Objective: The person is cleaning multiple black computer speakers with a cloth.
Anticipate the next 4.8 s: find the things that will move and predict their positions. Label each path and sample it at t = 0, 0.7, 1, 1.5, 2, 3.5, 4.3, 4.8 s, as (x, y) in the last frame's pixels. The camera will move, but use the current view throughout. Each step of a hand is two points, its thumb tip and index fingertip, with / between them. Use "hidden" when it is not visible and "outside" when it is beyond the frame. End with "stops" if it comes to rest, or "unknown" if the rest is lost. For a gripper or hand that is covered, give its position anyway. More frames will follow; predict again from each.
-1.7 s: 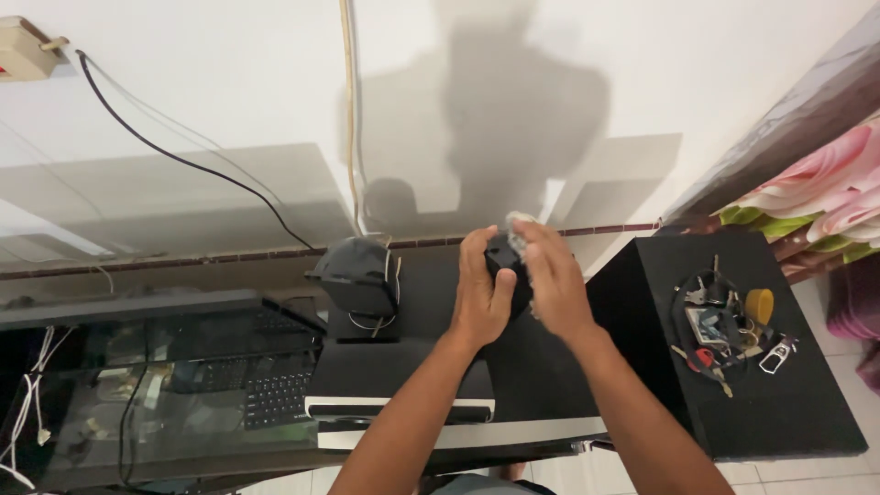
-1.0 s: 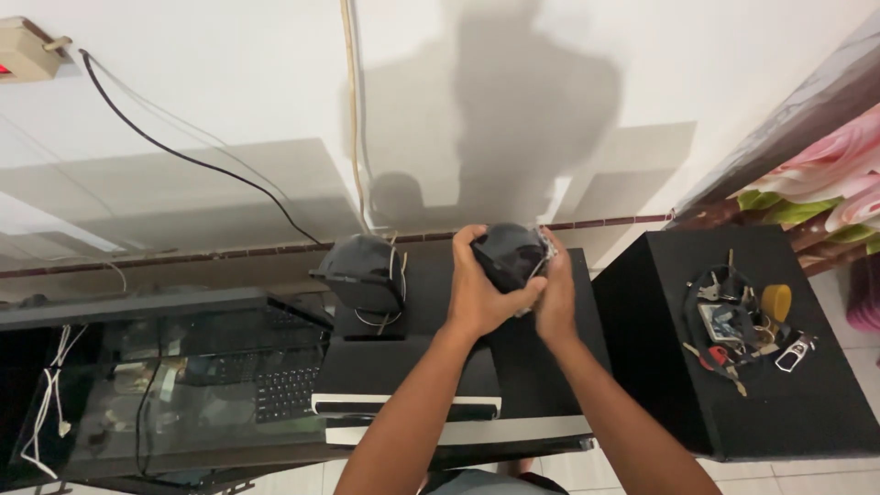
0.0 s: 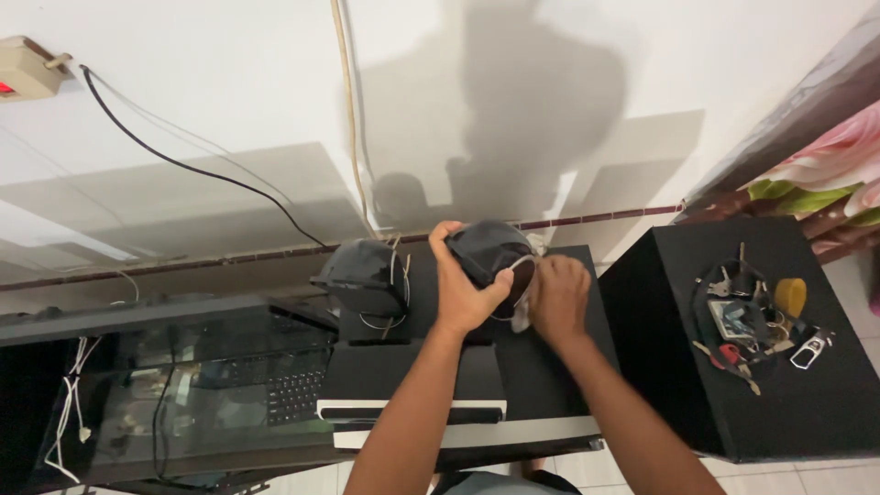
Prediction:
grey-white patterned cloth: (528, 282) (536, 278) (541, 272) (548, 262) (534, 282) (531, 288) (522, 241) (529, 281)
right hand: (533, 277)/(536, 264) (542, 258)/(546, 254) (518, 283)/(514, 265) (559, 258)/(549, 235) (535, 291)/(537, 269) (528, 292)/(529, 284) (535, 244)/(526, 230) (537, 249)/(521, 247)

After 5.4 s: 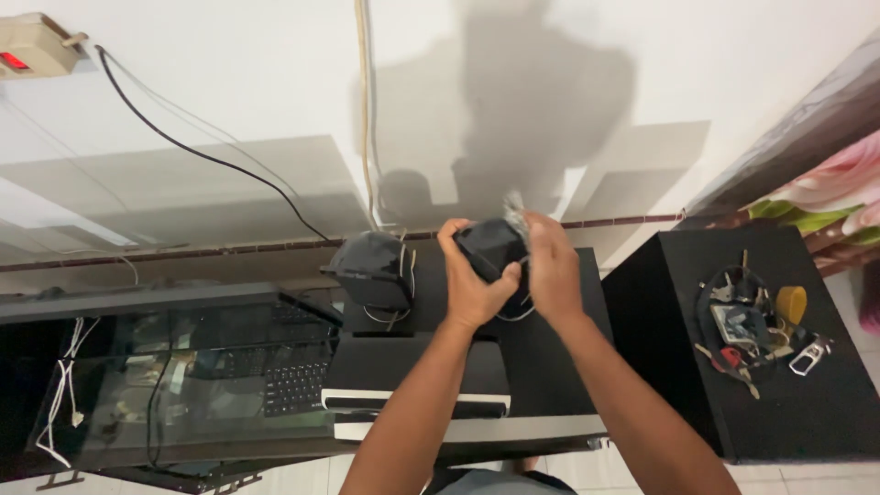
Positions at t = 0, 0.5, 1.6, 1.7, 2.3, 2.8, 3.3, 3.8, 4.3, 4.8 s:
small black computer speaker: (494, 254) (485, 262) (497, 254) (498, 254) (504, 258) (504, 258) (502, 256) (505, 255) (519, 255) (539, 255)
grey-white patterned cloth: (517, 220) (472, 230) (533, 280) (530, 288) (537, 288) (539, 288) (541, 290) (549, 288) (538, 304) (549, 307)
left hand: (514, 266)/(465, 222) (489, 258)/(449, 221) (509, 252)/(460, 222) (512, 257)/(463, 224) (513, 261)/(471, 224) (505, 258)/(468, 223) (506, 255)/(465, 224) (518, 253)/(471, 222) (548, 263)/(490, 227) (571, 283)/(499, 234)
right hand: (547, 227)/(531, 221) (496, 263)/(468, 254) (542, 266)/(528, 254) (546, 266)/(525, 260) (542, 299)/(537, 265) (544, 306)/(543, 265) (540, 311)/(541, 286) (534, 315)/(541, 282) (519, 324)/(530, 300) (532, 317)/(558, 299)

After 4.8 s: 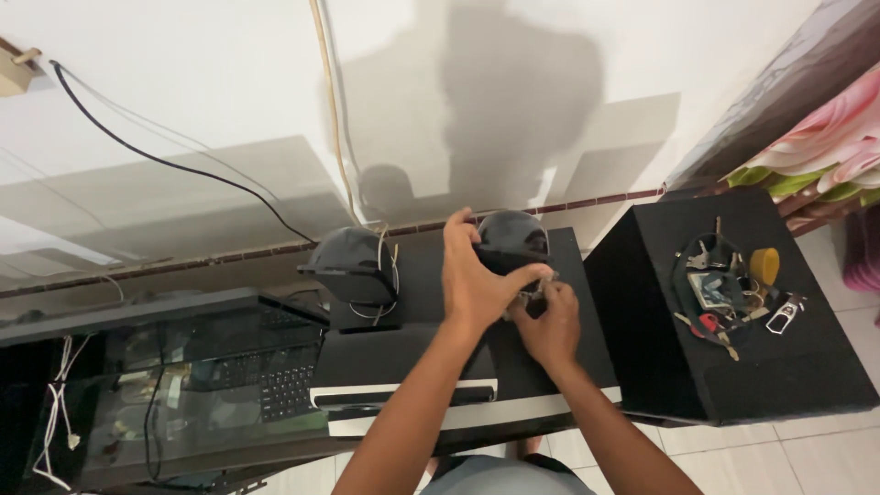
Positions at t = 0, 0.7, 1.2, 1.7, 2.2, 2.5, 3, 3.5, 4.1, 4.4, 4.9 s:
small black computer speaker: (512, 245) (504, 239) (496, 231) (494, 232) (493, 233) (487, 227) (478, 222) (472, 221) (494, 239) (484, 233) (485, 231)
grey-white patterned cloth: (531, 296) (536, 271) (528, 273) (532, 271) (522, 277) (524, 264) (511, 273) (519, 259) (542, 221) (549, 231) (504, 296)
left hand: (545, 270)/(472, 226) (515, 247)/(474, 200) (508, 232)/(465, 193) (503, 229)/(465, 193) (504, 232)/(468, 193) (486, 218)/(450, 191) (463, 211)/(432, 193) (462, 214)/(428, 191) (480, 230)/(455, 194) (471, 221)/(440, 192) (484, 222)/(444, 191)
right hand: (515, 307)/(539, 287) (514, 287)/(549, 243) (524, 306)/(532, 266) (533, 288)/(550, 249) (535, 282)/(536, 251) (535, 266)/(532, 243) (517, 281)/(520, 274) (535, 260)/(538, 252) (545, 223)/(529, 228) (545, 251)/(554, 241) (513, 304)/(519, 288)

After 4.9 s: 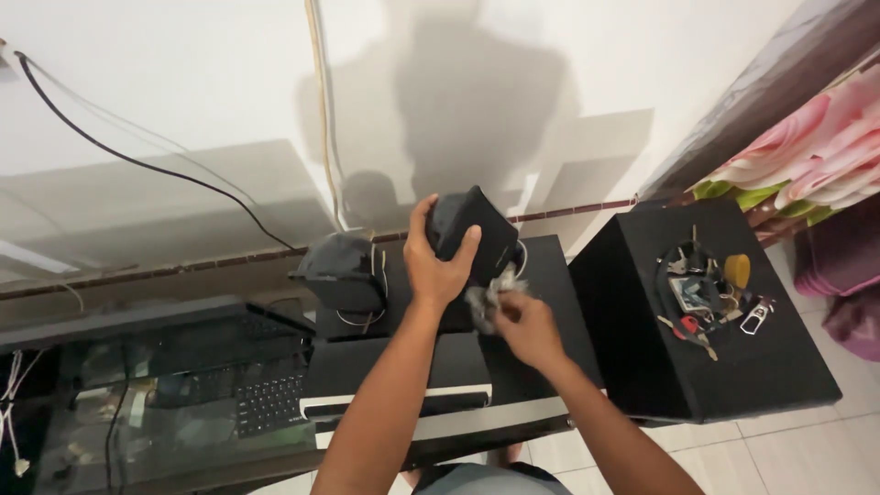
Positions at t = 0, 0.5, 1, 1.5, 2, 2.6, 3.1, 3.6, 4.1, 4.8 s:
small black computer speaker: (474, 235) (510, 248) (526, 242) (522, 242) (519, 247) (523, 247) (526, 247) (521, 248) (521, 248) (527, 244)
grey-white patterned cloth: (492, 300) (493, 323) (493, 323) (487, 309) (465, 205) (498, 206) (553, 245) (499, 219) (510, 221) (538, 232)
left hand: (473, 226)/(434, 196) (528, 257)/(490, 205) (503, 271)/(461, 209) (487, 319)/(459, 282) (472, 232)/(484, 207) (465, 181)/(475, 169) (579, 264)/(565, 213) (490, 209)/(491, 192) (493, 206)/(489, 185) (525, 243)/(537, 224)
right hand: (501, 308)/(506, 292) (520, 292)/(573, 219) (496, 271)/(562, 212) (498, 267)/(561, 210) (491, 273)/(552, 215) (492, 272)/(556, 211) (498, 272)/(529, 222) (487, 282)/(550, 220) (487, 276)/(550, 217) (493, 266)/(553, 218)

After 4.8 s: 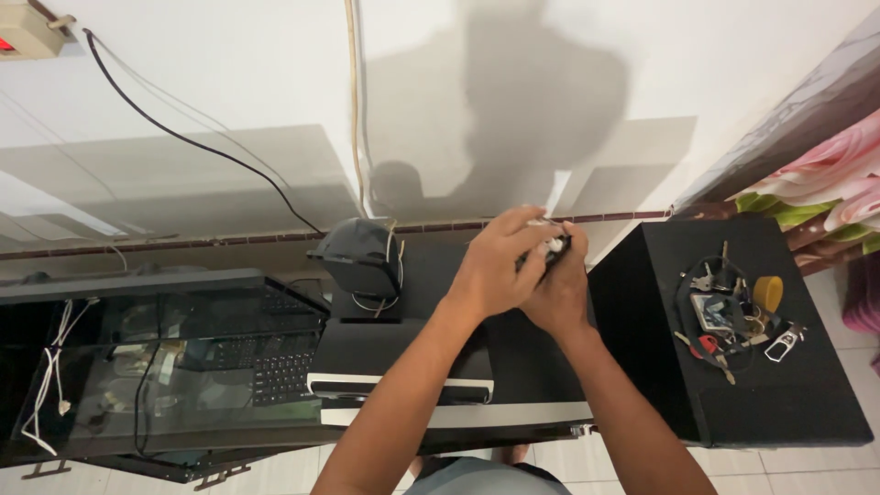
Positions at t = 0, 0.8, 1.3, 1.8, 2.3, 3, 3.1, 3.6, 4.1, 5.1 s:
small black computer speaker: (542, 249) (534, 254) (527, 254) (524, 252) (525, 251) (523, 251) (524, 252) (537, 252) (531, 254) (538, 243)
grey-white patterned cloth: (549, 239) (513, 233) (497, 221) (486, 233) (488, 223) (481, 265) (482, 271) (515, 227) (503, 233) (491, 225)
left hand: (539, 248)/(552, 230) (510, 227)/(518, 216) (499, 215)/(504, 217) (480, 227)/(489, 239) (482, 225)/(490, 220) (489, 222)/(504, 233) (490, 235)/(509, 247) (508, 232)/(510, 213) (501, 240)/(500, 223) (490, 227)/(489, 221)
right hand: (505, 268)/(570, 225) (500, 283)/(573, 227) (507, 281)/(566, 225) (504, 282)/(563, 224) (506, 280)/(566, 225) (505, 280)/(565, 221) (503, 278)/(559, 222) (509, 282)/(568, 223) (498, 292)/(563, 226) (512, 277)/(583, 213)

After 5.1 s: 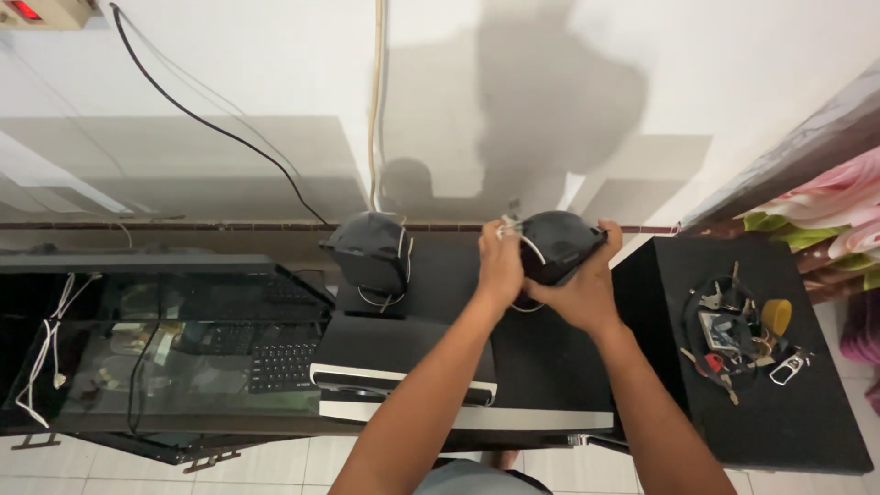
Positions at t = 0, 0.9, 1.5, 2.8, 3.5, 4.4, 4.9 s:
small black computer speaker: (555, 247) (567, 237) (574, 235) (561, 243) (563, 242) (564, 242) (551, 249)
grey-white patterned cloth: (510, 227) (532, 245) (556, 223) (542, 260) (560, 243) (542, 229) (504, 254)
left hand: (506, 228)/(505, 222) (531, 257)/(521, 230) (550, 240)/(549, 213) (539, 271)/(513, 236) (560, 254)/(555, 232) (535, 234)/(538, 216) (496, 251)/(511, 259)
right hand: (526, 280)/(604, 221) (544, 267)/(611, 209) (548, 270)/(606, 209) (574, 239)/(599, 212) (574, 240)/(597, 210) (564, 247)/(594, 214) (563, 246)/(592, 212)

